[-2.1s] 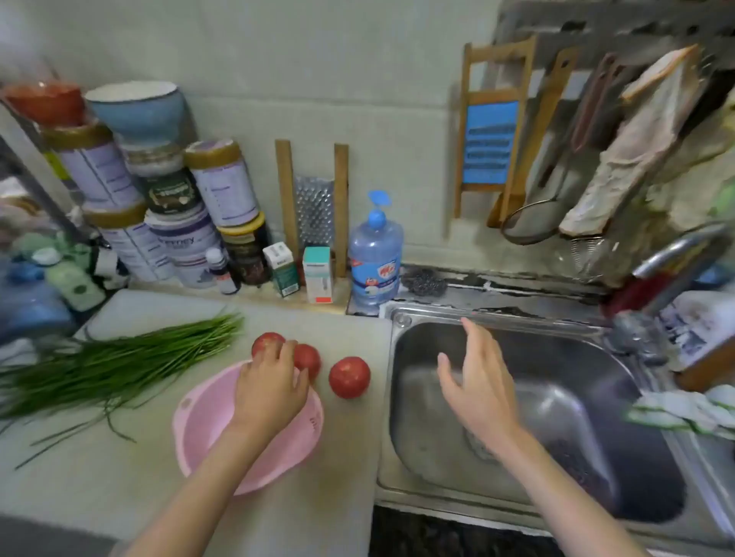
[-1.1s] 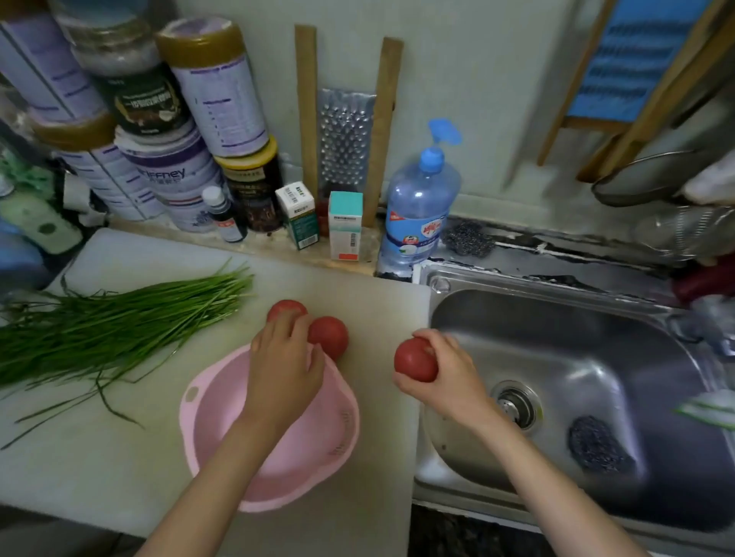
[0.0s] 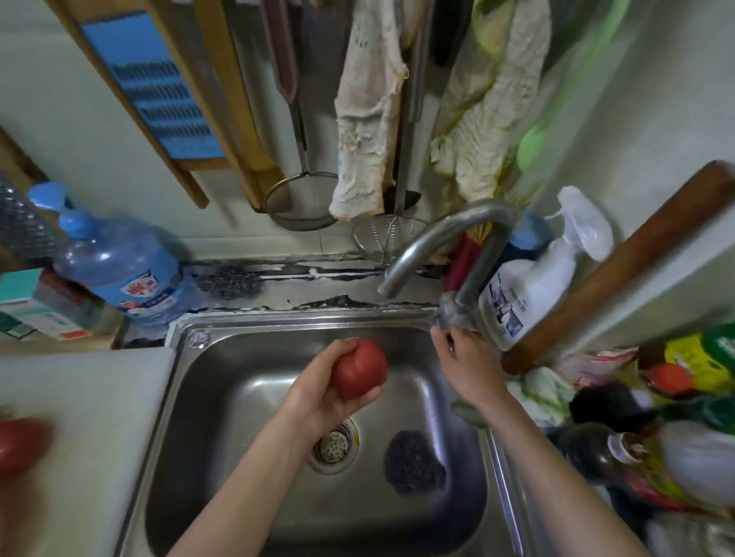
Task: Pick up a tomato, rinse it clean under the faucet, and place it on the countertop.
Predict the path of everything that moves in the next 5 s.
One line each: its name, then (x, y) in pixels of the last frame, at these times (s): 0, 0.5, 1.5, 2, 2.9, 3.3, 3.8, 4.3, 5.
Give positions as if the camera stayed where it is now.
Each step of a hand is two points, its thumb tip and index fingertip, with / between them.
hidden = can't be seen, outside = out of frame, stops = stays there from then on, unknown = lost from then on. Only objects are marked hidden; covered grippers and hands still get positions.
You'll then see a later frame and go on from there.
red tomato: (359, 368) (370, 356) (379, 351) (375, 349) (356, 352) (364, 355) (374, 346) (372, 349) (373, 341)
left hand: (364, 345)/(366, 349) (365, 320)/(380, 338) (375, 319)/(387, 330) (370, 315)/(382, 333) (343, 335)/(373, 342) (365, 330)/(376, 327) (382, 328)/(382, 331) (354, 321)/(380, 321) (356, 303)/(379, 311)
right hand: (435, 327)/(440, 348) (437, 336)/(440, 360) (439, 342)/(439, 360) (434, 344)/(438, 356) (350, 344)/(352, 325) (366, 310)/(352, 319) (384, 300)/(366, 320) (370, 310)/(357, 319) (352, 303)/(344, 310)

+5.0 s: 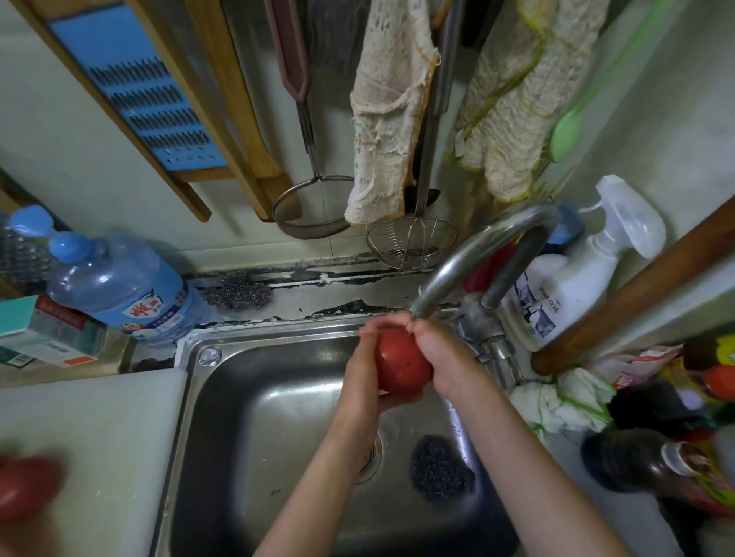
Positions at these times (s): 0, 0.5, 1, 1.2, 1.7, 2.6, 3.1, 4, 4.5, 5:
red tomato: (402, 361) (386, 376) (378, 368) (407, 369) (392, 377) (386, 364) (401, 374) (395, 359) (389, 348) (407, 355)
left hand: (380, 319)/(405, 326) (372, 346)/(401, 347) (369, 341)/(407, 351) (385, 336)/(408, 328) (387, 331)/(407, 334) (380, 353)/(404, 345) (384, 339)/(409, 339) (369, 341)/(402, 347) (372, 343)/(399, 340) (389, 325)/(407, 314)
right hand: (374, 318)/(366, 326) (378, 325)/(369, 341) (361, 360)/(367, 339) (398, 321)/(380, 328) (392, 342)/(386, 333) (363, 354)/(365, 345) (387, 307)/(371, 344) (387, 347)/(397, 329) (375, 356)/(366, 336) (401, 311)/(382, 315)

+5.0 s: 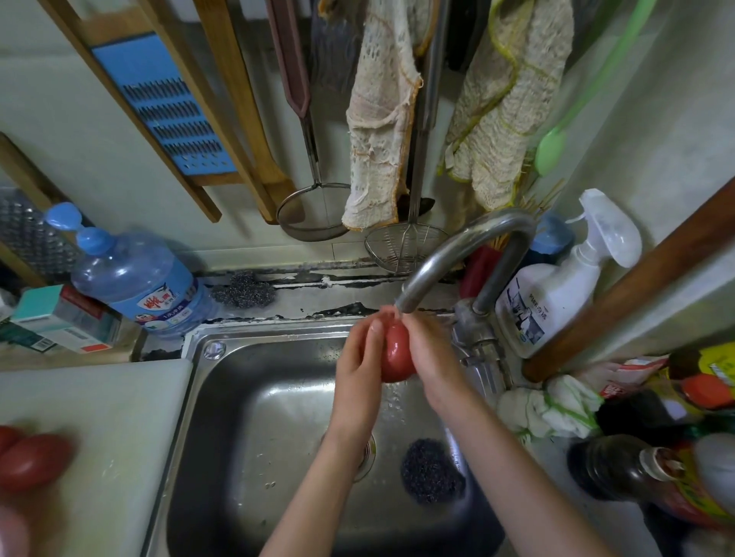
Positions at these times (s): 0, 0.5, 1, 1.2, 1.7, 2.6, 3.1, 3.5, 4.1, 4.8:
red tomato: (394, 350) (393, 354) (389, 385) (398, 381) (390, 366) (391, 369) (391, 370) (400, 360) (378, 381) (377, 400)
left hand: (379, 322)/(395, 312) (382, 331)/(416, 338) (380, 336)/(411, 345) (386, 335)/(412, 352) (379, 349)/(403, 361) (375, 335)/(400, 338) (391, 351)/(422, 355) (379, 324)/(417, 343) (371, 337)/(384, 347) (354, 359)/(375, 367)
right hand: (390, 309)/(372, 313) (377, 326)/(372, 330) (365, 331)/(361, 344) (373, 322)/(357, 332) (386, 308)/(366, 328) (368, 335)/(367, 330) (393, 358)/(390, 323) (449, 375)/(442, 360) (448, 353)/(446, 371) (397, 378)/(390, 381)

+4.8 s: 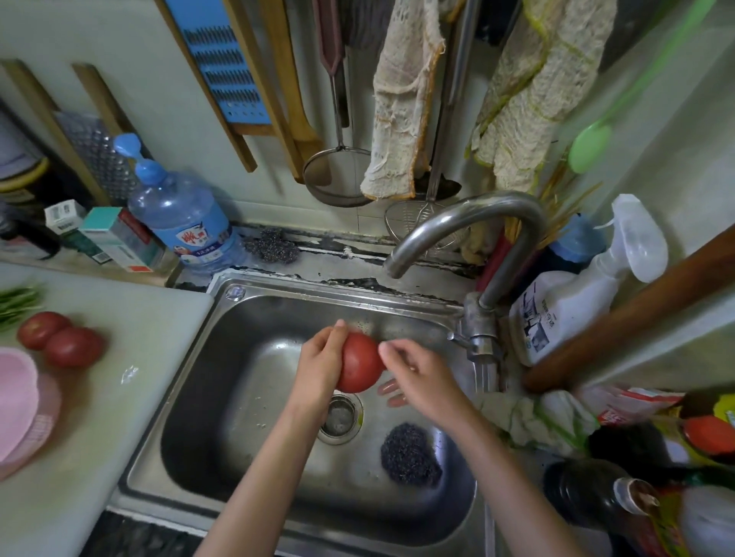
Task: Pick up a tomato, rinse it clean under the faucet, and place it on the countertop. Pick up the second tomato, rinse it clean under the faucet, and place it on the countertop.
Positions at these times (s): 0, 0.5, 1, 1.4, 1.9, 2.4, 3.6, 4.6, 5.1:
red tomato: (357, 362) (355, 387) (238, 384) (134, 369) (117, 378) stops
red tomato: (75, 347) (75, 347) (75, 347) (75, 347) (75, 347) (75, 347) (308, 365) (381, 323) (382, 328)
left hand: (345, 319)/(362, 331) (310, 358)/(322, 351) (183, 393)/(187, 400) (26, 406)/(26, 404) (8, 395)/(14, 395) outside (288, 341)/(307, 351) (364, 284)/(401, 326) (362, 289)/(401, 330)
right hand: (380, 345)/(375, 348) (339, 385)/(360, 360) (209, 403)/(241, 348) (105, 391)/(137, 347) (94, 408)/(116, 358) (58, 362)/(67, 311) (321, 319)/(288, 359) (448, 334)/(444, 350) (448, 339)/(443, 353)

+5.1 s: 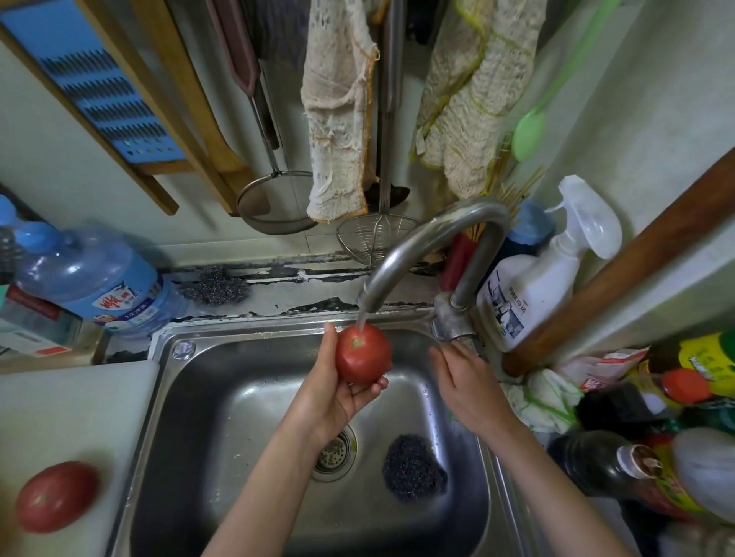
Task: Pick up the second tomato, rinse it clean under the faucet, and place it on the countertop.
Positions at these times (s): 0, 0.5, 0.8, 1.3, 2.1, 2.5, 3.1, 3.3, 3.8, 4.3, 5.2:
red tomato: (362, 354) (352, 373) (351, 368) (349, 360) (348, 368) (363, 366) (364, 367) (365, 375) (370, 376) (354, 376) (354, 375)
left hand: (334, 321)/(382, 353) (346, 334)/(380, 338) (329, 326)/(361, 334) (328, 329)/(359, 338) (349, 337)/(369, 349) (349, 334)/(365, 360) (343, 338)/(357, 341) (353, 338)/(375, 338) (353, 337)/(377, 350) (337, 341)/(382, 378) (343, 342)/(349, 338)
right hand: (432, 351)/(429, 363) (331, 330)/(337, 347) (329, 332)/(327, 337) (336, 316)/(326, 327) (352, 321)/(340, 334) (346, 314)/(343, 342) (356, 324)/(342, 338) (365, 322)/(347, 340) (355, 323)/(343, 336) (331, 326)/(321, 348) (353, 310)/(333, 344)

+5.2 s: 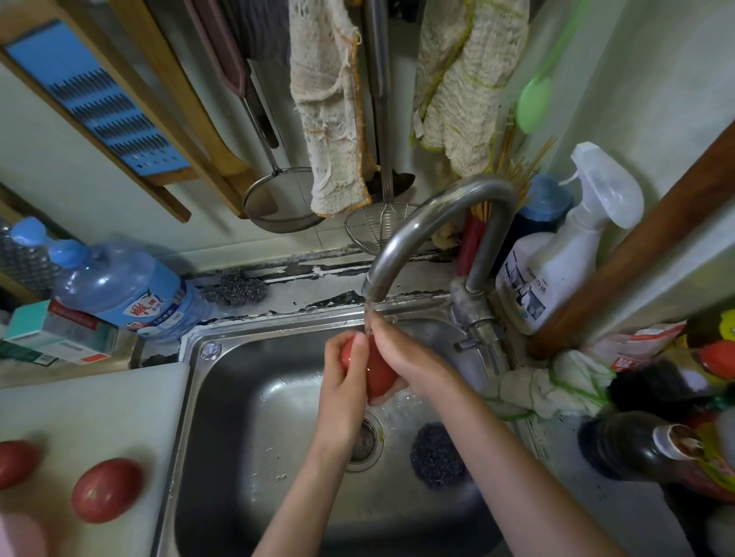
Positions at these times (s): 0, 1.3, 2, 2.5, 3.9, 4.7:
red tomato: (371, 366) (365, 359) (371, 365) (383, 363) (321, 440) (99, 433)
metal faucet handle: (471, 341) (471, 341) (471, 341) (476, 347) (465, 356) hidden
left hand: (356, 334)/(363, 330) (341, 315)/(377, 327) (370, 320)/(394, 331) (377, 339)/(383, 337) (342, 460)/(318, 395) (9, 525)/(1, 517)
right hand: (364, 302)/(348, 337) (340, 373)/(344, 329) (374, 331)/(358, 315) (444, 352)/(434, 361) (321, 439)/(317, 399) (83, 423)/(105, 410)

